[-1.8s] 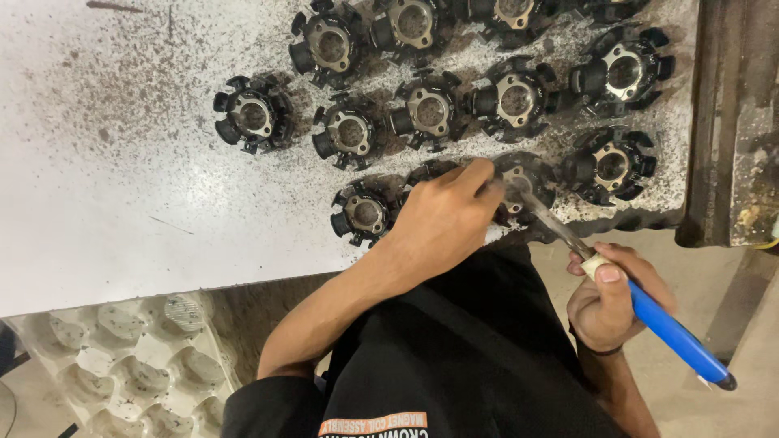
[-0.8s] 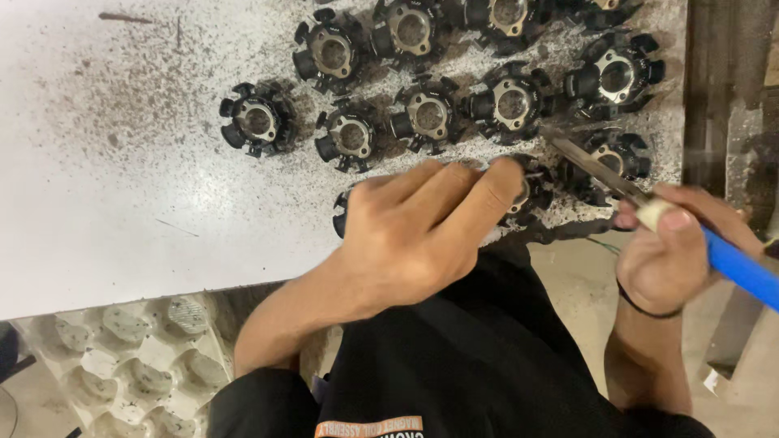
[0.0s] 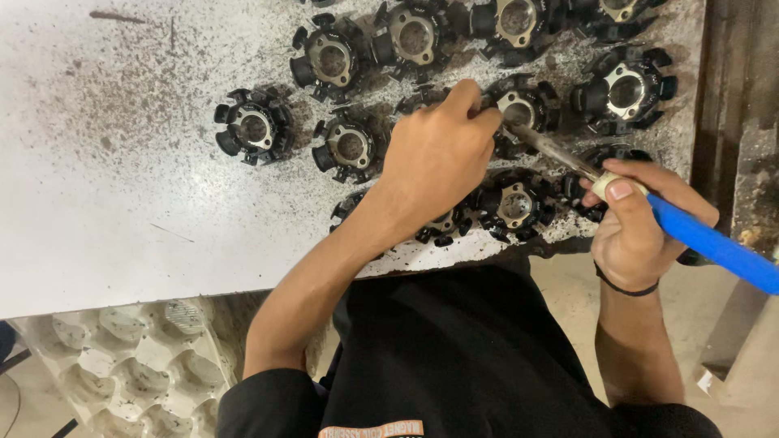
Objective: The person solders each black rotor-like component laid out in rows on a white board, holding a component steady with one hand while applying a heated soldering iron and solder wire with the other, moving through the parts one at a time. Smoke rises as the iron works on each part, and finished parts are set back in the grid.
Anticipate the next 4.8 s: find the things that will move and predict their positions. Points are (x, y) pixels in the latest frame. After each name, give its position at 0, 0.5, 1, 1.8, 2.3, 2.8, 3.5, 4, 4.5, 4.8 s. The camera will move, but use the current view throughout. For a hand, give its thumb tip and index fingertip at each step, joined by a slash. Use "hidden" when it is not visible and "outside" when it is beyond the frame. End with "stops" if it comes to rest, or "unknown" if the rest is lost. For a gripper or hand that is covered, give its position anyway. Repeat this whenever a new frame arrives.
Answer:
blue-handled soldering iron: (657, 212) (661, 200) (663, 205) (669, 85) (674, 84) (675, 78) (675, 77) (686, 76) outside outside
thin solder wire: hidden hidden hidden hidden (334, 256) (344, 235) (358, 205) (351, 216) (337, 186) (329, 170)
left hand: (481, 131)/(488, 123) (479, 128)/(486, 124) (474, 130)/(487, 121) outside (472, 16)/(484, 8) (481, 12)/(481, 13) (479, 11)/(489, 9) (477, 9)/(483, 1) unknown
right hand: (624, 183)/(629, 171) (628, 173)/(614, 169) (631, 177)/(620, 169) (633, 55)/(625, 48) (642, 53)/(625, 51) (642, 51)/(623, 49) (647, 50)/(629, 48) (670, 50)/(659, 40) outside outside

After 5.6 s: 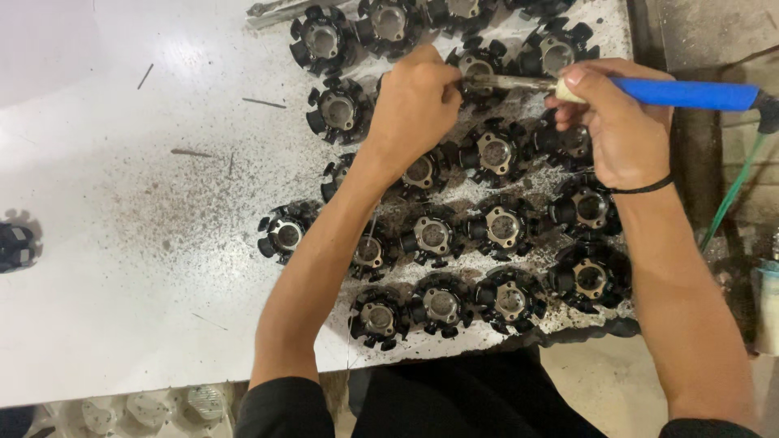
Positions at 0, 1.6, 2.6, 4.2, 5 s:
blue-handled soldering iron: (621, 91) (584, 21) (585, 27) (667, 44) (663, 45)
thin solder wire: (370, 237) hidden (352, 202) hidden (373, 206)
right hand: (578, 78)/(570, 79) outside outside (647, 8)/(638, 4) (631, 13)/(624, 8)

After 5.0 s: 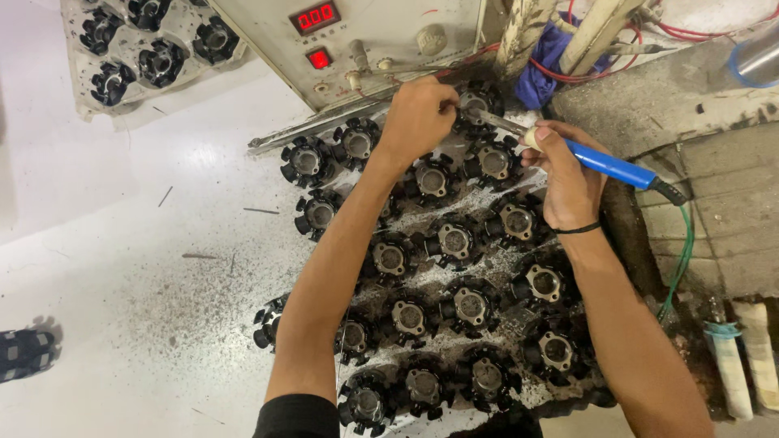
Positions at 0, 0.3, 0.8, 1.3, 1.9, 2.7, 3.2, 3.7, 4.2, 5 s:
blue-handled soldering iron: (576, 152) (570, 151) (575, 152) (573, 154) (593, 223) (587, 227) (590, 226) (586, 226) (630, 242) (626, 305)
thin solder wire: (354, 298) (361, 277) (360, 284) (353, 314) (334, 384) (334, 382) (336, 377) (335, 384) (332, 425) (359, 309)
left hand: (454, 102)/(460, 95) (451, 102)/(462, 98) (455, 101)/(461, 100) (457, 101)/(458, 98) (463, 167)/(474, 156) (464, 163)/(474, 159) (470, 165)/(474, 161) (469, 164)/(470, 161) (472, 167)/(472, 163) (488, 230)/(495, 224)
right hand: (545, 132)/(541, 126) (542, 133)/(538, 128) (547, 132)/(544, 126) (544, 132)/(539, 124) (571, 205)/(563, 193) (564, 204)/(557, 195) (568, 203)/(562, 194) (561, 204)/(555, 194) (604, 219)/(595, 206) (598, 283)/(591, 266)

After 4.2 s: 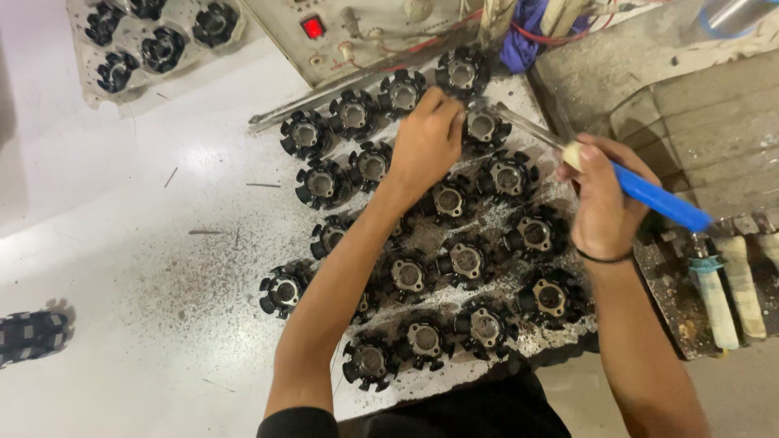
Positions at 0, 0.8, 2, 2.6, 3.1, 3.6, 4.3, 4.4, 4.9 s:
blue-handled soldering iron: (611, 173) (612, 238) (610, 238) (664, 325) (643, 327) (648, 317) (648, 322) stops
thin solder wire: (340, 371) (361, 262) (362, 265) (420, 264) (416, 260) (409, 262) (407, 253) (408, 253) (422, 255)
left hand: (462, 121)/(463, 118) (481, 182)/(487, 176) (483, 179)/(487, 178) (515, 251)/(509, 237) (509, 249)/(519, 240) stops
right hand: (586, 154)/(577, 144) (585, 219)/(578, 207) (587, 220)/(581, 207) (648, 303)/(643, 286) (621, 305)/(613, 292) (626, 297)/(613, 286) (630, 305)/(618, 291) (630, 305)/(618, 290) (642, 311)/(635, 295)

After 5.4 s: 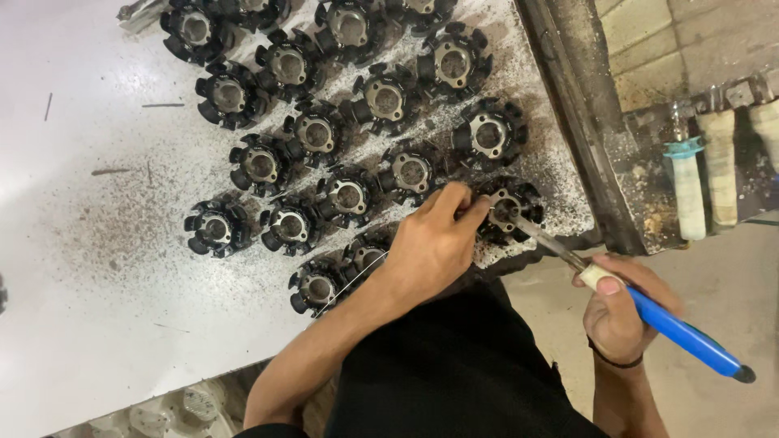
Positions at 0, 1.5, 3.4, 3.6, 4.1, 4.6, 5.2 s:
thin solder wire: (353, 282) hidden (199, 321) (195, 320) (196, 312) (113, 323) hidden
black stator with metal hub: (215, 229) (215, 229) (215, 229) (215, 229) (138, 54) (155, 39) (155, 39)
left hand: (468, 229)/(486, 201) (473, 230)/(483, 216) (203, 329)/(189, 324) (198, 332)/(184, 326) (202, 323)/(185, 319) (137, 346)/(120, 340) (142, 339)/(135, 342)
right hand: (612, 282)/(606, 267) (609, 289)/(600, 275) (338, 224)/(316, 193) (219, 269)/(186, 232) (119, 113)/(92, 61) (100, 248)/(70, 229) outside

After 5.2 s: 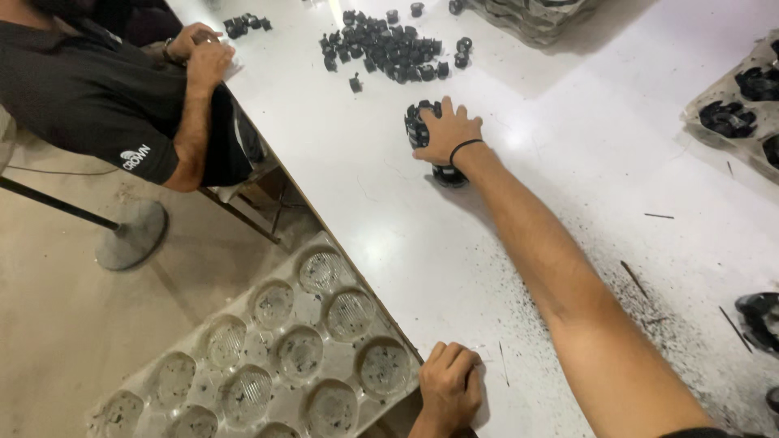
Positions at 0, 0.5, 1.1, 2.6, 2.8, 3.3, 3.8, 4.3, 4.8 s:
thin solder wire: hidden hidden (465, 374) hidden (543, 354) (498, 358) (477, 406) outside outside
black stator with metal hub: (449, 174) (463, 204) (631, 322) (745, 383) (753, 381) stops
black stator with metal hub: hidden hidden (623, 309) outside (701, 434) (704, 427) (703, 428) outside outside
black stator with metal hub: hidden hidden (569, 310) (619, 311) (619, 311) (603, 323) outside outside outside
black stator with metal hub: (438, 145) (438, 145) (438, 145) (438, 145) (438, 145) (438, 145) (438, 145) (572, 363) outside
black stator with metal hub: (421, 122) (473, 194) (557, 310) stops
left hand: (474, 365)/(476, 364) (474, 364)/(475, 360) (566, 352)/(566, 318) (716, 395)/(730, 383) (718, 367)/(709, 340) (617, 362)/(630, 342) outside (594, 429)/(599, 401) outside
right hand: (416, 160)/(426, 115) (478, 227)/(465, 208) (632, 367)/(647, 309) outside outside outside outside outside outside

